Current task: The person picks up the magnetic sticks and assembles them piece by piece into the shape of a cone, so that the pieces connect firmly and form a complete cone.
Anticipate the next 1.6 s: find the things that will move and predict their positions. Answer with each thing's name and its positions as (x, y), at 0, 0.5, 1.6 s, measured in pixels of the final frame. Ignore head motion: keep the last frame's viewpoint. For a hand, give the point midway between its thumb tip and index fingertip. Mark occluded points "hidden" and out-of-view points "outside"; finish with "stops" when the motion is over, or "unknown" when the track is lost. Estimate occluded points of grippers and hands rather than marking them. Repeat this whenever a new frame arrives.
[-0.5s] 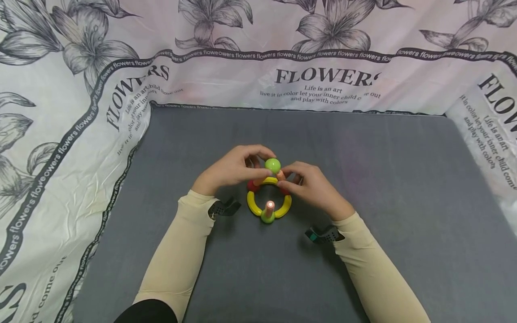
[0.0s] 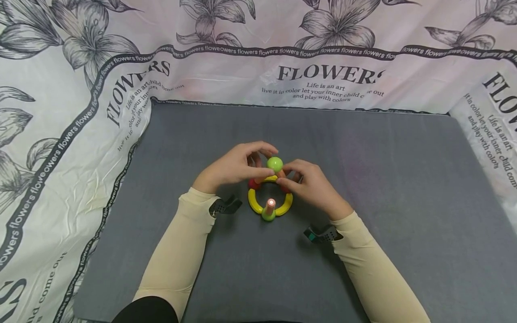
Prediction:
green magnetic ball: (275, 164) (285, 159) (281, 171)
orange magnetic stick: (270, 206) (274, 199) (275, 191)
left hand: (279, 164) (274, 197) (279, 194)

